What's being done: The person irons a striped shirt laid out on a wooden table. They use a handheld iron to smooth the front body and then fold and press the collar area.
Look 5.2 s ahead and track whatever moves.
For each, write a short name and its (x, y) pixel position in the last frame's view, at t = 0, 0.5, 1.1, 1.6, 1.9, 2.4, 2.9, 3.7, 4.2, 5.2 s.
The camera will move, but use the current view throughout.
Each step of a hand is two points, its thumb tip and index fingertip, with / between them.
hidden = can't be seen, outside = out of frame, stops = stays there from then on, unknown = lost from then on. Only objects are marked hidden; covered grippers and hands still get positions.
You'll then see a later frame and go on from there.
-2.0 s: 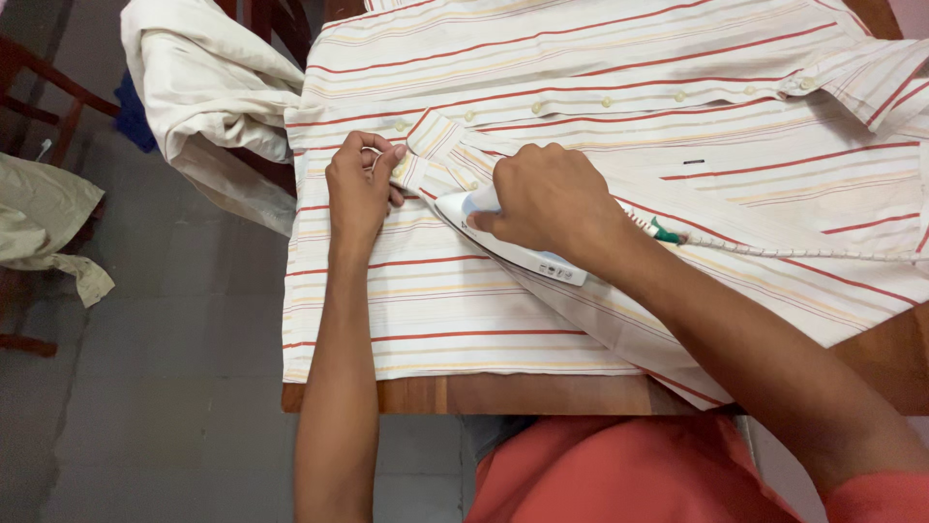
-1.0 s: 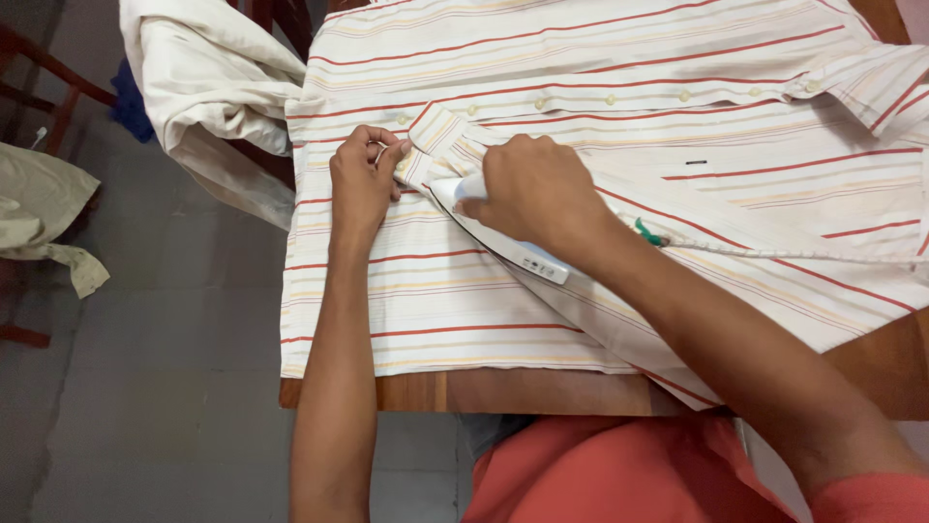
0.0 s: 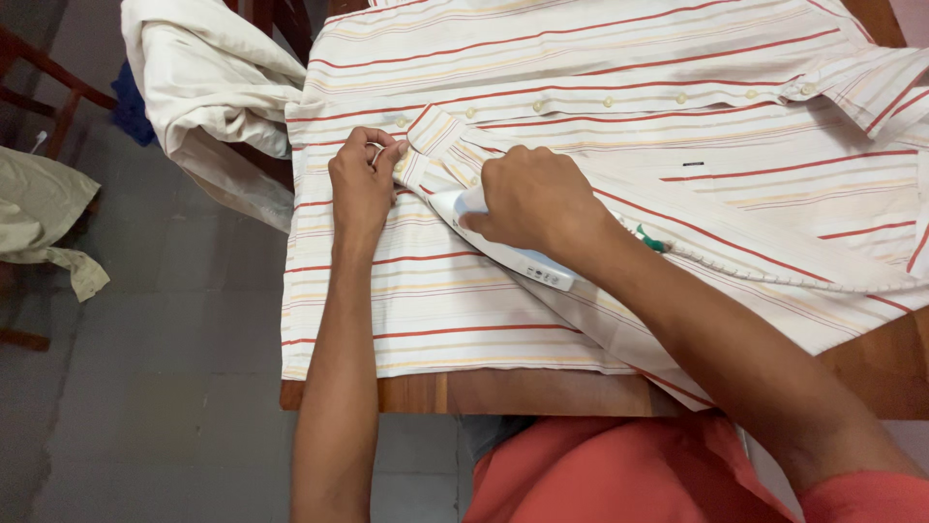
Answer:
white and blue clothes iron: (509, 232) (519, 242) (534, 249) (546, 256) (562, 263) (577, 273) (589, 282) (600, 280) (616, 270) (622, 249)
left hand: (405, 142)/(393, 149) (403, 144)/(392, 151) (402, 143)/(391, 152) (403, 144)/(391, 151) (401, 145)/(391, 152) (400, 145)/(391, 153) (402, 146)/(390, 154) (434, 173)/(401, 165) stops
right hand: (466, 225)/(511, 204) (476, 234)/(525, 215) (487, 241)/(534, 224) (501, 248)/(548, 232) (517, 255)/(565, 242) (533, 266)/(585, 258) (544, 275)/(604, 273) (555, 276)/(615, 265) (571, 262)/(631, 253) (574, 231)/(645, 238)

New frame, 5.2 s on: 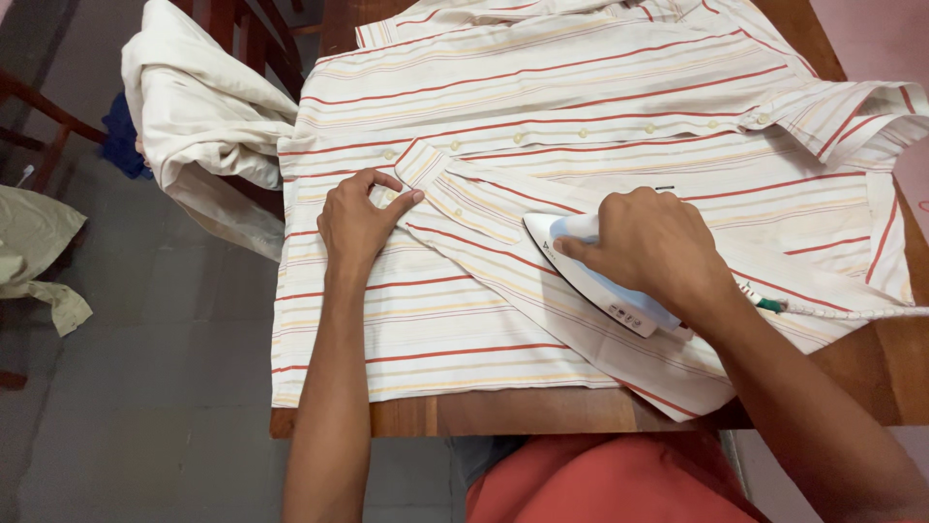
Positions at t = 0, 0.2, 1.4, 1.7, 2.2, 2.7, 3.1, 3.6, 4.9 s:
white and blue clothes iron: (605, 269) (604, 268) (607, 269) (606, 268) (606, 270) (581, 247) (538, 217) (533, 205) (536, 202)
left hand: (423, 198)/(394, 191) (421, 197)/(392, 192) (507, 222)/(452, 140) (476, 185)/(397, 125) (459, 193)/(402, 146) (456, 191)/(400, 142) (443, 185)/(401, 142) (442, 187)/(419, 144) (439, 186)/(419, 142)
right hand: (559, 252)/(627, 258) (559, 251)/(627, 257) (559, 250)/(629, 254) (558, 249)/(628, 258) (558, 255)/(627, 256) (535, 228)/(600, 220) (488, 204)/(540, 180) (487, 191)/(539, 169) (496, 205)/(541, 172)

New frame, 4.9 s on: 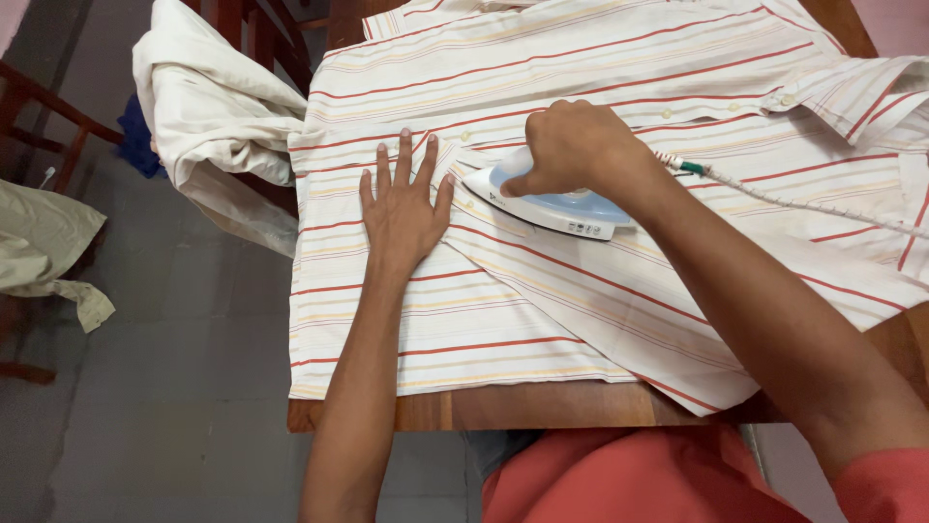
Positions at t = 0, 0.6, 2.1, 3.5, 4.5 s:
white and blue clothes iron: (552, 193) (567, 200) (622, 226) (625, 277) (528, 252)
right hand: (512, 197)/(557, 163) (526, 198)/(573, 171) (577, 209)/(633, 199) (580, 275)/(631, 247) (488, 254)/(533, 221)

